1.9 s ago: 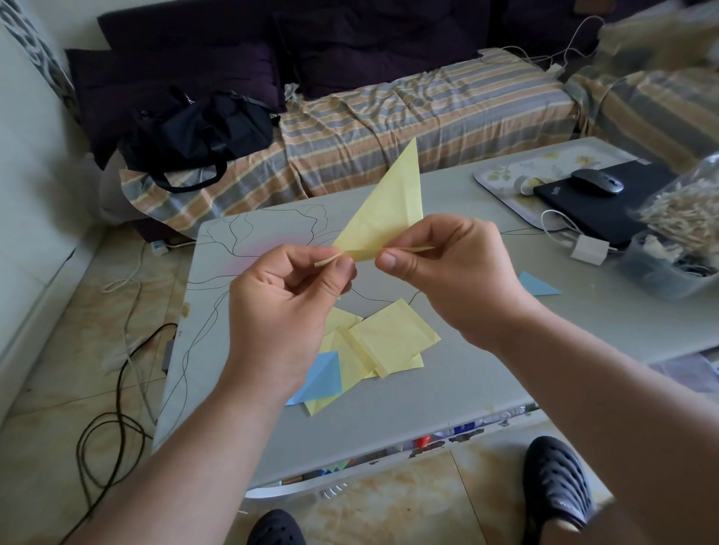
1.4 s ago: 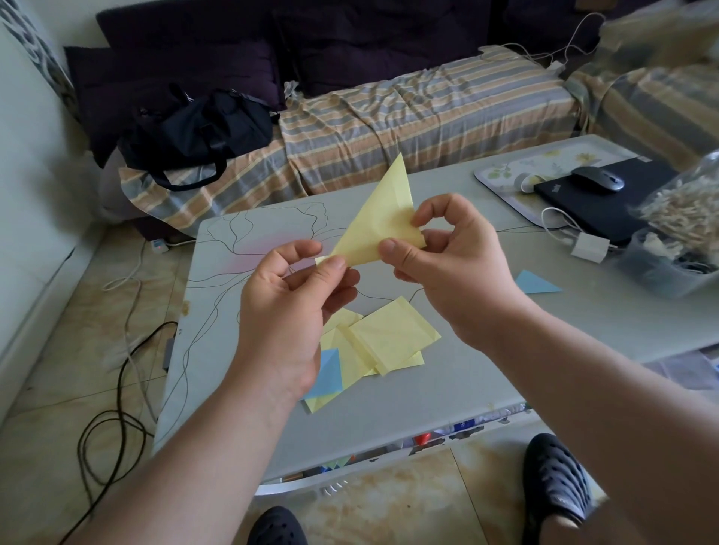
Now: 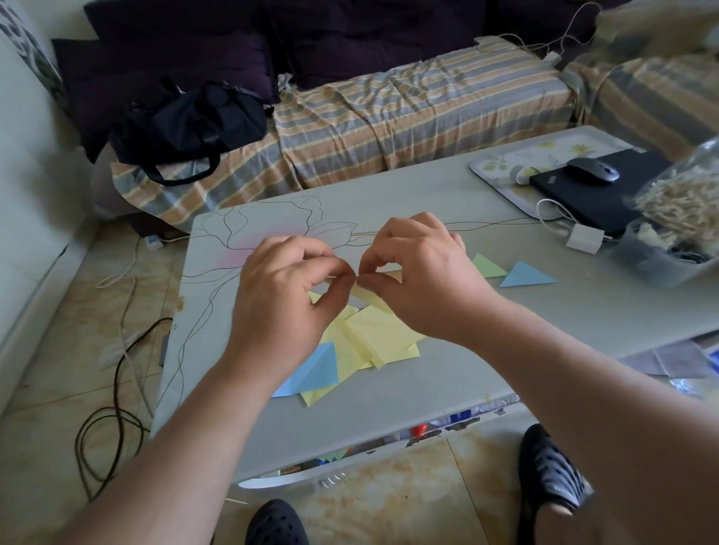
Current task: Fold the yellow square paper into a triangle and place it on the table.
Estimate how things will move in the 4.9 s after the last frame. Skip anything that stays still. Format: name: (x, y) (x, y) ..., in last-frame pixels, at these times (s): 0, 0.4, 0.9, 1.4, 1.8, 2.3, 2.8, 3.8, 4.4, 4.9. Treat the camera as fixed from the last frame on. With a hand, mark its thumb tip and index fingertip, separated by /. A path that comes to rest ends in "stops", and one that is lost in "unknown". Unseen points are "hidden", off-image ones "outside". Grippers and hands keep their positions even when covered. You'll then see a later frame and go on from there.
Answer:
yellow square paper: (371, 288) (372, 290) (378, 286) (381, 284) (372, 281) (385, 310) (389, 314) (351, 222) (358, 227) (351, 224)
left hand: (344, 270)/(346, 272) (331, 268)/(336, 269) (341, 271)/(342, 275) (327, 258)/(326, 272) (341, 253)/(345, 269) (365, 296)/(369, 276) (377, 310)/(382, 283) (338, 272)/(343, 260) (364, 268)/(303, 209) (339, 273)/(342, 265)
right hand: (357, 277)/(361, 275) (368, 271)/(370, 274) (393, 260)/(401, 265) (397, 260)/(406, 266) (390, 262)/(393, 269) (386, 275)/(386, 265) (380, 280)/(384, 279) (372, 275)/(388, 262) (376, 262)/(390, 258) (382, 254)/(387, 228)

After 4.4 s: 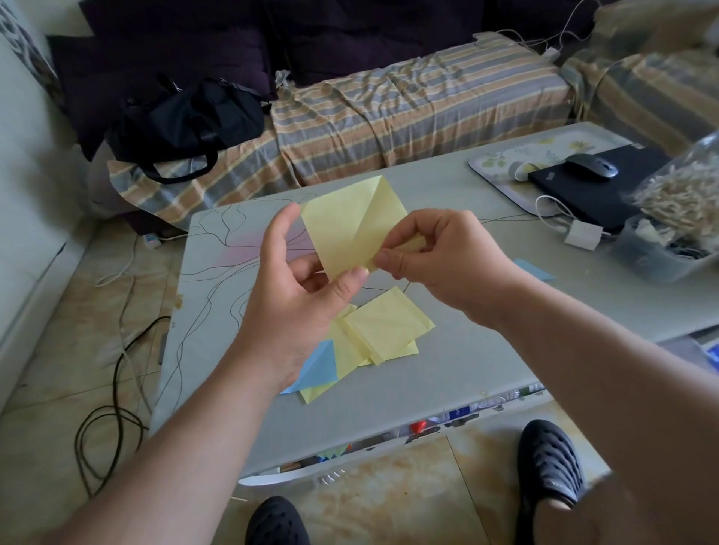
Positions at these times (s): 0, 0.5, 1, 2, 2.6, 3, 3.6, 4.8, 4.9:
yellow square paper: (356, 224) (349, 221) (340, 217) (342, 211) (337, 269) (331, 291) (365, 339) stops
left hand: (362, 265)/(301, 206) (338, 270)/(340, 262) (338, 265)/(341, 276) (351, 281)/(349, 268) (280, 256)/(283, 222) (291, 258)/(274, 221) (353, 278)/(333, 222) (360, 292)/(369, 295) (362, 308)/(367, 293)
right hand: (375, 259)/(388, 255) (381, 251)/(385, 225) (401, 225)/(419, 202) (390, 241)/(404, 246) (367, 368)/(377, 383) (418, 342)/(415, 351) (381, 284)/(368, 268) (392, 283)/(392, 278) (394, 281)/(394, 277)

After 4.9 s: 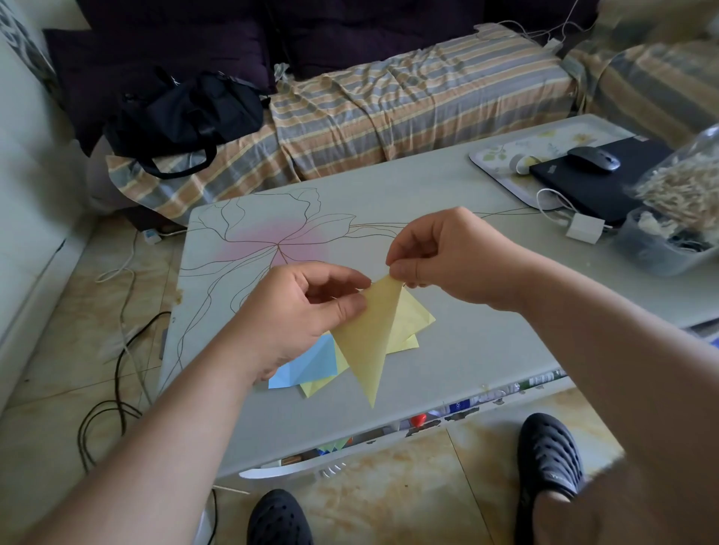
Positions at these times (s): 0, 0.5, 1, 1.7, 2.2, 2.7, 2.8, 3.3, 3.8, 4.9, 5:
yellow square paper: (370, 329) (358, 294) (390, 300) (396, 304) (386, 318) (386, 316) (384, 317) (362, 292) (339, 273) (396, 198) (420, 184)
left hand: (362, 301)/(367, 286) (342, 270)/(347, 256) (361, 287)/(360, 275) (367, 317)/(367, 296) (376, 287)/(365, 268) (349, 260)/(357, 258) (348, 255)/(356, 257) (347, 240)/(345, 256) (312, 231)/(307, 246) (378, 246)/(379, 237) (396, 233)/(400, 225)
right hand: (394, 274)/(394, 270) (386, 245)/(386, 245) (387, 231)/(392, 239) (383, 232)/(386, 242) (369, 250)/(370, 261) (359, 257)/(362, 269) (356, 259)/(360, 273) (362, 258)/(364, 270) (382, 264)/(381, 273) (418, 216)/(415, 223) (399, 234)/(401, 243)

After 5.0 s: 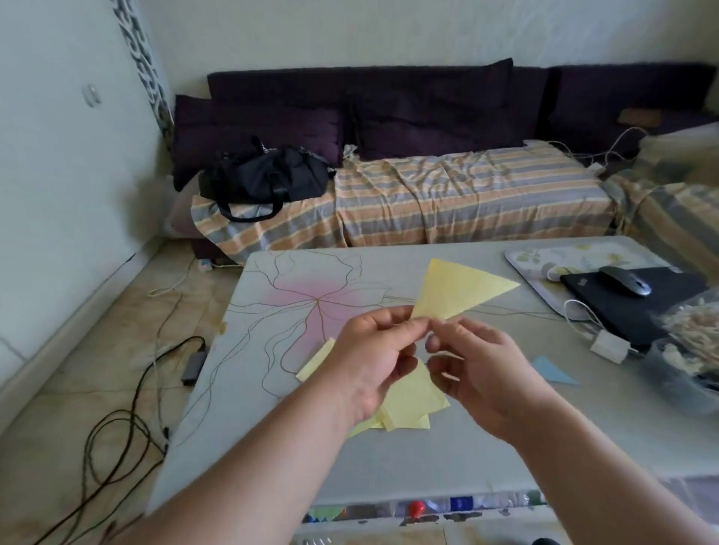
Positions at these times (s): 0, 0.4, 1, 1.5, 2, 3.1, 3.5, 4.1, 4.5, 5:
yellow square paper: (455, 288) (417, 283) (430, 311) (412, 314) (419, 341) (402, 352) (402, 347) (406, 367) (405, 381) (410, 379)
left hand: (428, 322)/(433, 316) (413, 324)/(421, 319) (411, 341)/(407, 327) (390, 340)/(390, 334) (397, 339)/(399, 335) (375, 309)/(381, 321) (363, 307)/(369, 313) (384, 319)/(387, 320) (398, 332)/(404, 332) (404, 334)/(410, 344)
right hand: (431, 324)/(431, 331) (410, 323)/(414, 326) (461, 323)/(469, 325) (492, 308)/(493, 314) (416, 340)/(417, 337) (415, 326)/(413, 336) (433, 329)/(431, 340) (417, 337)/(413, 330) (405, 338)/(414, 353) (412, 329)/(413, 336)

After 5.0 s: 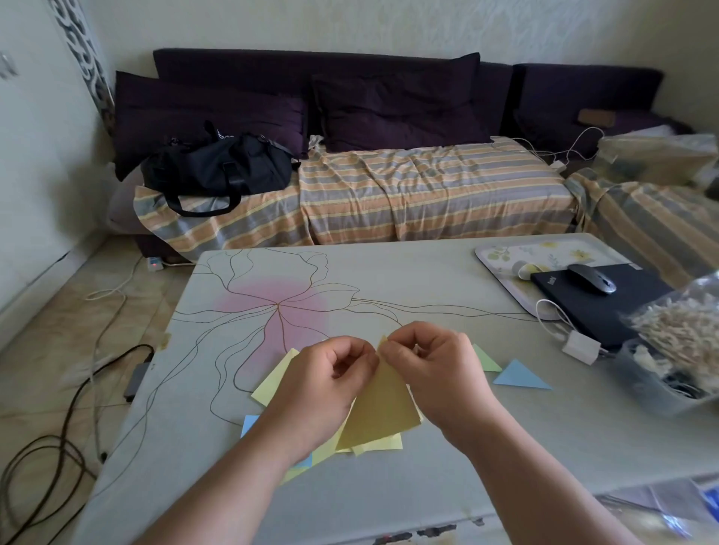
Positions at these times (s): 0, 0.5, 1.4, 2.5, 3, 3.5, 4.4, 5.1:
yellow square paper: (380, 406) (422, 359) (414, 336) (413, 345) stops
yellow square paper: (373, 410) (373, 410) (373, 410) (414, 407) (427, 397) (481, 374) (441, 361) (444, 354)
left hand: (373, 352)/(379, 362) (373, 367)/(379, 381) (376, 356)/(377, 359) (387, 414)/(364, 374) (378, 376)/(372, 356) (361, 328)/(387, 329) (362, 346)/(361, 361) (332, 350)/(356, 337)
right hand: (382, 345)/(384, 354) (439, 310)/(436, 319) (447, 346)/(446, 354) (441, 411)/(440, 417) (434, 408)/(435, 407) (421, 364)/(420, 343) (430, 345)/(424, 352) (431, 353)/(429, 343)

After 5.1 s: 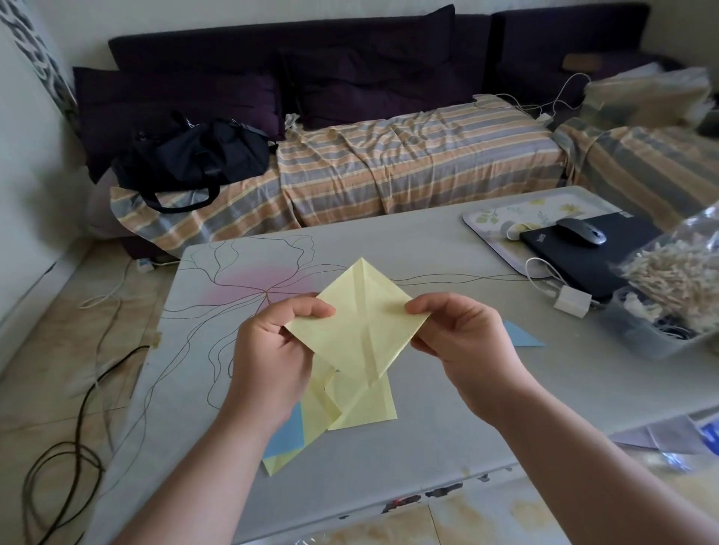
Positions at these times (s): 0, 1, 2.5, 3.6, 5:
yellow square paper: (359, 321) (372, 319) (389, 335) (389, 354) (388, 344)
left hand: (314, 331)/(334, 315) (337, 316)/(346, 306) (360, 332)/(361, 321) (364, 330)/(348, 301) (335, 317)/(331, 281)
right hand: (414, 323)/(408, 314) (387, 348)/(382, 333) (399, 330)/(418, 298) (399, 327)/(399, 326) (401, 321)/(401, 316)

